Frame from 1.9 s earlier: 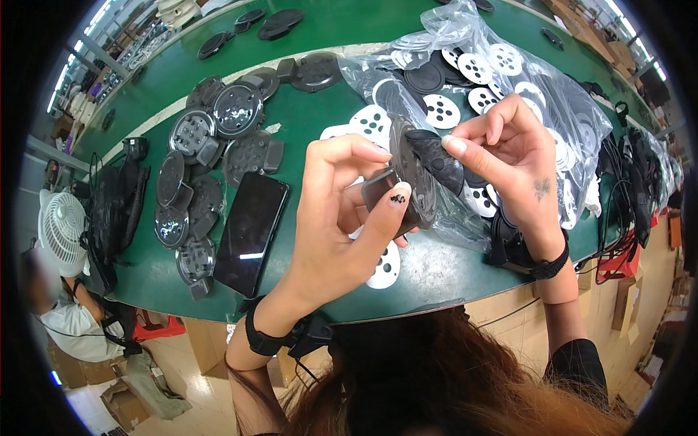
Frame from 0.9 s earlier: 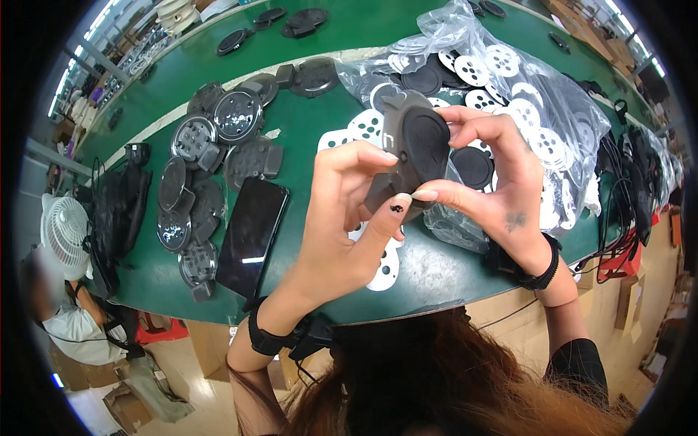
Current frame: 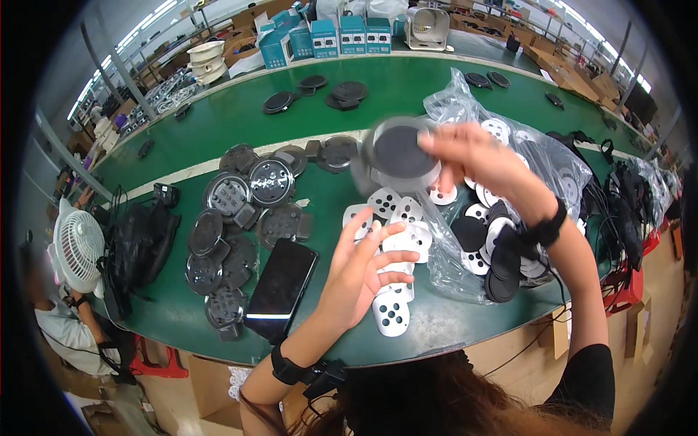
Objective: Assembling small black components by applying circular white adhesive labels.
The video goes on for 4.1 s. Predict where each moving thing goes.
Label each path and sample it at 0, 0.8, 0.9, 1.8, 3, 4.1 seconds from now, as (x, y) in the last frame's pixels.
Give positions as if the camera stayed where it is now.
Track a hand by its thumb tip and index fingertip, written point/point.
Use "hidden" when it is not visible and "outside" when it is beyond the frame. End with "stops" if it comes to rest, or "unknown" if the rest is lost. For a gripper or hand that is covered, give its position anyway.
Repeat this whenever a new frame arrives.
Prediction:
smoky round plastic housing: (397, 156) (414, 83) (414, 83) (414, 83) (414, 83) hidden
black round adhesive pad: (400, 152) (415, 82) (415, 82) (415, 82) hidden hidden
smoky round plastic housing: (348, 94) (361, 93) (363, 93) (384, 192) (390, 317) (410, 306)
black round adhesive pad: hidden hidden hidden hidden (440, 219) (411, 236)
white perforated backing paper: hidden hidden hidden hidden (443, 219) (413, 236)
left hand: (373, 229)/(373, 209) (391, 245)/(396, 233) (393, 245)/(397, 233) (363, 217)/(371, 193) (391, 249)/(406, 255) (408, 260)/(395, 270)
right hand: (427, 140)/(422, 158) (368, 101)/(363, 96) (367, 91)/(363, 86) (404, 252)/(393, 224) (458, 235)/(474, 225) (432, 266)/(429, 252)

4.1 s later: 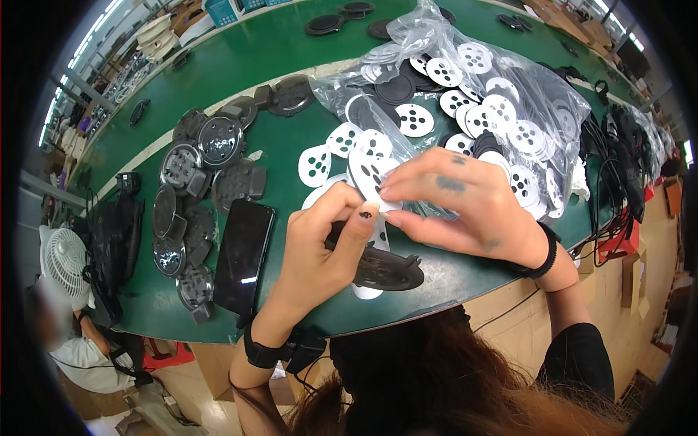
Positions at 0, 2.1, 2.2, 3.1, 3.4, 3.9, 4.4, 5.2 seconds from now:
smoky round plastic housing: (381, 268) (372, 307) (376, 303) (363, 186) (363, 183) (362, 176) (361, 180) (350, 164)
black round adhesive pad: (373, 177) (397, 165) (403, 156) (400, 150) (402, 158) (379, 185) (383, 194) (403, 153)
white perforated backing paper: (373, 177) (368, 155) (368, 155) hidden hidden hidden hidden hidden
left hand: (372, 208)/(360, 221) (375, 197)/(414, 219) (370, 192)/(410, 216) (342, 178)/(338, 152) (371, 196)/(363, 161) (398, 218)/(363, 166) (398, 226)/(368, 171) (326, 188)/(303, 141)
right hand: (405, 214)/(397, 196) (414, 217)/(401, 108) (416, 205)/(407, 101) (436, 136)/(437, 138) (430, 154)/(433, 149) (409, 199)/(407, 186) (410, 231)/(371, 160) (419, 149)/(407, 134)

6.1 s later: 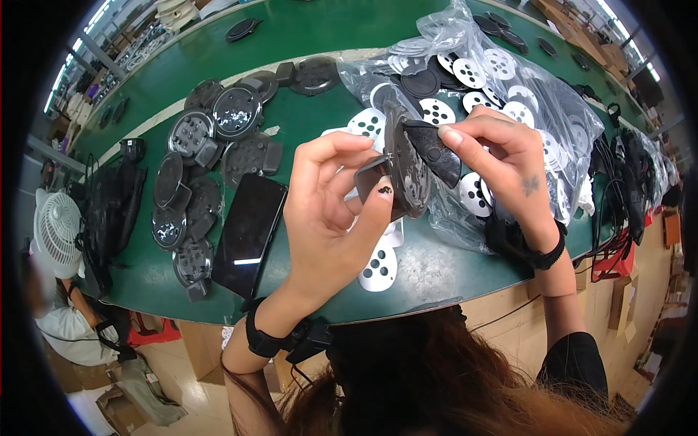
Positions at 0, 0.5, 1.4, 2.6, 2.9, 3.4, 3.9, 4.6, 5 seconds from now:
smoky round plastic housing: (401, 166) (402, 168) (406, 169) outside stops
black round adhesive pad: (433, 153) (430, 155) (411, 172) outside stops
smoky round plastic housing: (313, 75) (313, 75) (313, 75) (301, 73) (383, 107) (396, 160) (387, 138) (400, 149) (405, 125)
black round adhesive pad: hidden hidden hidden hidden hidden hidden hidden (425, 164) (399, 165)
white perforated backing paper: hidden hidden hidden hidden hidden hidden hidden (425, 164) (399, 165)
left hand: (386, 190)/(359, 138) (385, 188)/(357, 137) (383, 186)/(354, 134) (337, 158)/(345, 148) (315, 138)/(346, 126) (335, 155)/(345, 128) (345, 178)/(332, 133) (363, 186)/(388, 185) (388, 192)/(396, 175)
right hand: (449, 139)/(446, 134) (445, 144)/(443, 138) (444, 162)/(434, 158) (310, 81)/(306, 64) (372, 79)/(361, 80) (479, 155)/(476, 128) (472, 138)/(486, 126) (477, 179)/(471, 149) (450, 208)/(440, 183)

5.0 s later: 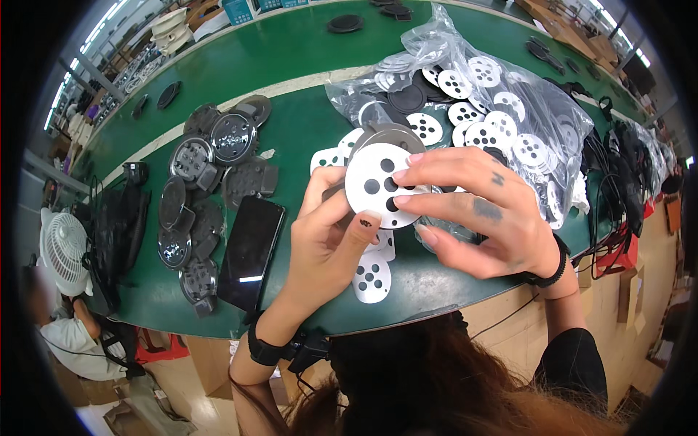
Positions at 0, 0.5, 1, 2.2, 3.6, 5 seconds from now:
smoky round plastic housing: (387, 147) (391, 157) (397, 168) (371, 162) (277, 139) (313, 149)
black round adhesive pad: (384, 185) (391, 193) (384, 188) (395, 178) (246, 131) (295, 138)
white perforated backing paper: (384, 185) (391, 193) (384, 188) (415, 151) hidden hidden
left hand: (375, 211)/(383, 193) (358, 194)/(377, 209) (349, 179)/(385, 198) (371, 214)/(366, 207) (234, 165)/(245, 157) (261, 179)/(280, 171)
right hand: (434, 222)/(421, 201) (431, 233)/(421, 213) (415, 230)/(413, 210) (453, 154)/(451, 143) (461, 399)/(421, 434) (471, 383)/(448, 406)

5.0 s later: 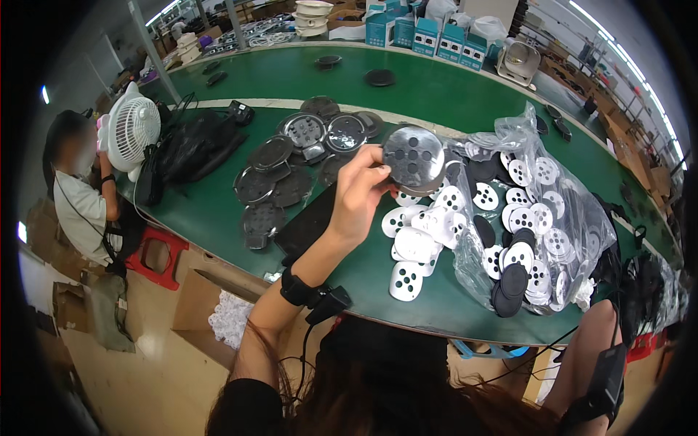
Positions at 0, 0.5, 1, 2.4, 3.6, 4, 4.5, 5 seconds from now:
smoky round plastic housing: (418, 169) (421, 167) (445, 183) (439, 197) (449, 219) (449, 218) (453, 198) (440, 216)
black round adhesive pad: (413, 156) (419, 185) (434, 218) (476, 245) (468, 217) (465, 218) (463, 200) (441, 219)
left hand: (380, 169)/(392, 171) (387, 185)/(398, 187) (401, 208)/(412, 207) (408, 205)/(423, 183) (443, 235)/(436, 194) (443, 231)/(435, 195) (440, 221)/(433, 183) (429, 212)/(421, 177)
right hand: (447, 397)/(426, 401) (455, 391)/(437, 392) (564, 212)/(559, 196) (499, 237)/(491, 216) (486, 217)/(496, 210) (481, 219)/(493, 214) (453, 238)/(481, 198) (469, 221)/(473, 222)

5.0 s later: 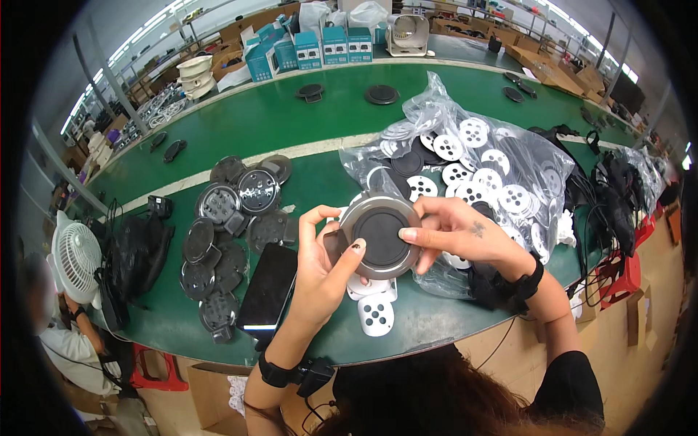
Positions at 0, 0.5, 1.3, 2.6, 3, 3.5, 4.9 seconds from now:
smoky round plastic housing: (380, 235) (363, 120) (363, 120) hidden hidden hidden hidden
black round adhesive pad: (382, 238) (363, 118) (363, 118) hidden hidden hidden hidden
black round adhesive pad: hidden hidden (425, 170) (378, 222) (379, 227) (389, 227) (349, 201)
white perforated backing paper: hidden hidden (425, 170) (378, 222) (379, 227) (389, 227) (423, 180)
left hand: (361, 244)/(340, 210) (342, 236)/(323, 203) (353, 236)/(342, 205) (372, 245)/(377, 250) (373, 247)/(377, 250) (373, 246)/(379, 245) (316, 223)/(331, 221)
right hand: (408, 233)/(414, 230) (399, 114)/(400, 128) (431, 184)/(417, 158) (395, 260)/(397, 246) (396, 261)/(399, 248) (408, 240)/(411, 230) (437, 196)/(439, 189)

